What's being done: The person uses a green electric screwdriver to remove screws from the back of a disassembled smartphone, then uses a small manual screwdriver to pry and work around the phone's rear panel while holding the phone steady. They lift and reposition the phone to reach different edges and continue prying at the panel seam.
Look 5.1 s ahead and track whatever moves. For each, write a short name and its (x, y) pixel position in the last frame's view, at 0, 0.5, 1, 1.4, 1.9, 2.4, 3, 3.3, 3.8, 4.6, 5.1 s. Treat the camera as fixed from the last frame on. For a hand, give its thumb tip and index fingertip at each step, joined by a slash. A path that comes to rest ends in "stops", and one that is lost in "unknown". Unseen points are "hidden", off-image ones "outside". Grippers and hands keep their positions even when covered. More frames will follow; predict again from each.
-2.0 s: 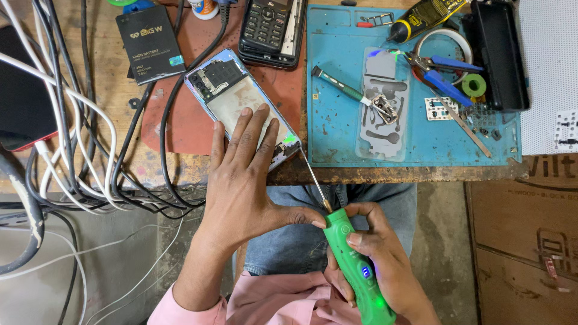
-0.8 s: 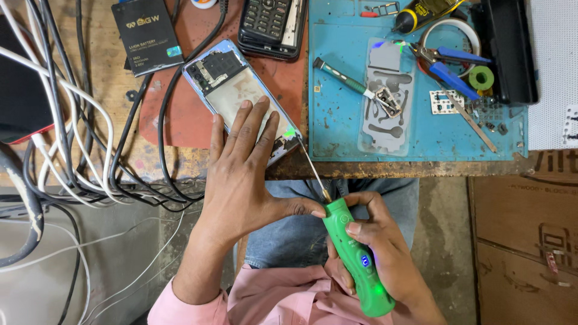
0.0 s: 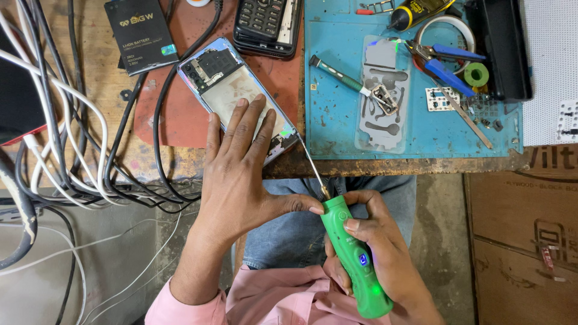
green electric screwdriver: (353, 251) (357, 254) (357, 259) (353, 256) (353, 256) (348, 250) (339, 246) (331, 237) (345, 252) stops
left hand: (321, 216)/(266, 115) (320, 219)/(265, 115) (317, 224)/(267, 118) (318, 219)/(266, 114) (317, 222)/(264, 116) (315, 218)/(266, 116) (309, 215)/(266, 117) (304, 209)/(267, 119) (311, 220)/(267, 122) stops
right hand: (353, 223)/(341, 205) (354, 226)/(338, 211) (355, 232)/(339, 211) (351, 227)/(337, 209) (352, 229)/(336, 214) (346, 224)/(334, 208) (338, 219)/(331, 200) (330, 214)/(326, 195) (342, 227)/(331, 209) (347, 231)/(335, 213) (346, 227)/(334, 210)

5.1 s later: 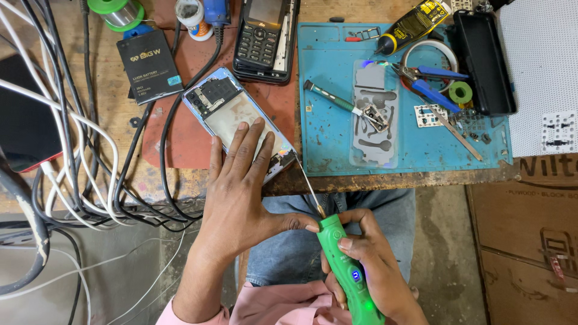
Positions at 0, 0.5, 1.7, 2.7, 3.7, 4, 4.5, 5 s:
green electric screwdriver: (348, 267) (347, 266) (353, 264) (367, 266) (340, 257) (352, 262) (355, 261) (352, 257)
blue disassembled smartphone: (238, 122) (239, 121) (238, 121) (254, 126) (262, 115) stops
black keypad phone: (264, 32) (264, 32) (264, 32) (292, 30) (296, 26) stops
left hand: (315, 236)/(265, 139) (313, 233)/(265, 136) (312, 234)/(267, 140) (287, 172)/(285, 140) (299, 216)/(247, 121) (299, 214)/(243, 119) (300, 212)/(246, 120) (298, 208)/(241, 116)
right hand: (346, 241)/(335, 224) (345, 238)/(333, 224) (348, 241)/(334, 224) (362, 254)/(358, 221) (336, 252)/(320, 224) (345, 252)/(333, 224) (350, 252)/(331, 225) (344, 245)/(326, 218)

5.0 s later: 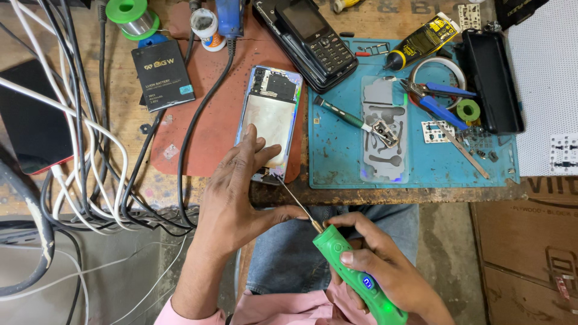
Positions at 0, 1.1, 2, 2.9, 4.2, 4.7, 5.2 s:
green electric screwdriver: (355, 271) (349, 272) (330, 264) (329, 261) (347, 273) (351, 271) (346, 273)
left hand: (302, 219)/(250, 125) (299, 211)/(241, 121) (296, 210)/(246, 125) (296, 206)/(242, 121) (301, 211)/(246, 116) (301, 209)/(244, 117) (292, 213)/(249, 119)
right hand: (347, 258)/(329, 229) (341, 257)/(327, 227) (323, 260)/(322, 225) (320, 254)/(320, 220) (340, 257)/(327, 228) (341, 248)/(327, 222) (337, 254)/(319, 229)

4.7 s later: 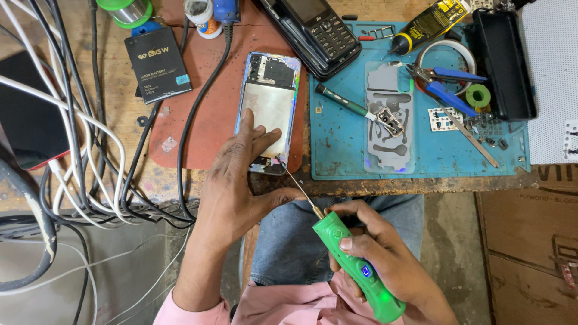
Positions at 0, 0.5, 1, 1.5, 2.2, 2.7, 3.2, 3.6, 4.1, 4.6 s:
green electric screwdriver: (355, 262) (350, 264) (357, 263) (361, 268) (360, 267) (344, 265) (364, 273) (364, 280) (364, 281) (379, 276)
blue disassembled smartphone: (268, 112) (268, 112) (269, 112) (267, 111) (267, 111) (267, 111) (268, 111) (262, 108) (273, 100) (279, 132)
left hand: (303, 201)/(244, 108) (295, 205)/(249, 110) (306, 199)/(244, 108) (303, 204)/(245, 109) (302, 204)/(244, 110) (295, 204)/(222, 111) (247, 125)/(295, 105) (264, 126)/(291, 117) (258, 125)/(294, 86) (292, 164)/(274, 91)
right hand: (345, 240)/(330, 214) (341, 246)/(322, 221) (352, 243)/(334, 216) (353, 248)/(331, 223) (350, 245)/(328, 221) (337, 252)/(325, 218) (362, 259)/(348, 219) (363, 267)/(350, 226) (363, 270)/(350, 227) (382, 267)/(368, 224)

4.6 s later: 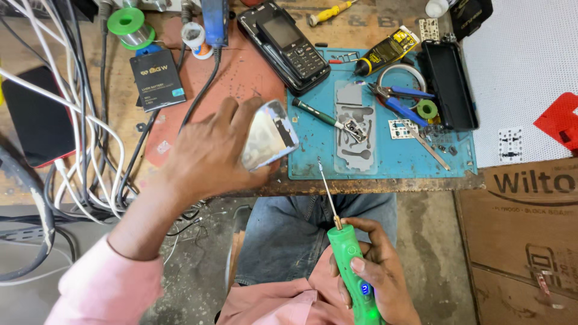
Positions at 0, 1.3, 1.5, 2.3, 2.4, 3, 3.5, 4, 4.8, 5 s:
green electric screwdriver: (353, 271) (309, 229) (311, 226) (314, 229) (316, 226) (319, 234) (320, 240) (304, 160) (339, 151) (339, 151)
blue disassembled smartphone: (262, 138) (230, 159) (231, 158) (232, 159) (232, 158) (231, 157) (230, 158) (230, 160) (225, 154) (223, 155)
left hand: (273, 167)/(257, 103) (298, 226)/(232, 131) (298, 231)/(246, 138) (302, 230)/(249, 148) (305, 224)/(249, 144) (305, 230)/(248, 143) (304, 233)/(248, 145) (284, 190)/(247, 147) (258, 179)/(249, 146) (255, 178)/(248, 146)
right hand: (354, 261)/(345, 224) (309, 212)/(305, 194) (313, 207)/(308, 190) (317, 209)/(310, 193) (320, 204)/(316, 189) (322, 213)/(312, 198) (323, 221)/(313, 205) (293, 177)/(303, 140) (437, 162)/(444, 155) (437, 159)/(446, 152)

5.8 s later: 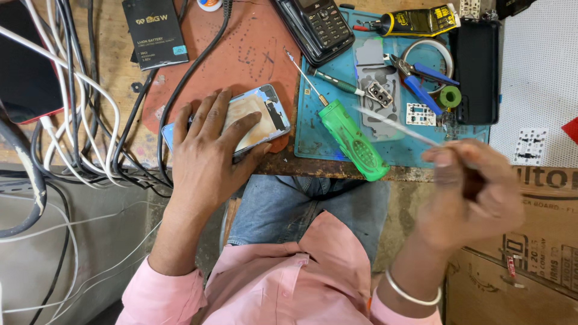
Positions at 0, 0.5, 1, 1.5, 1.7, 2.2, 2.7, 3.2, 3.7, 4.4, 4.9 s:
thin metal prying tool: (408, 132) (316, 156) (327, 172) (326, 165) (326, 170) (337, 167) (340, 168) (330, 168) (337, 165) (342, 164) (335, 179)
left hand: (266, 146)/(253, 114) (293, 137)/(258, 112) (300, 150)/(256, 97) (295, 145)/(257, 100) (288, 152)/(258, 105) (294, 153)/(263, 99) (292, 156)/(269, 103) (291, 144)/(272, 103) (293, 148)/(270, 105) (294, 171)/(269, 101) (290, 163)/(269, 101)
right hand: (449, 157)/(463, 150) (308, 151)/(311, 138) (313, 168)/(321, 157) (304, 143)/(309, 133) (302, 150)/(306, 138) (307, 157)/(309, 150) (309, 162)/(310, 156) (305, 154)/(310, 149) (307, 154)/(311, 146) (307, 161)/(310, 154) (300, 166)/(307, 163)

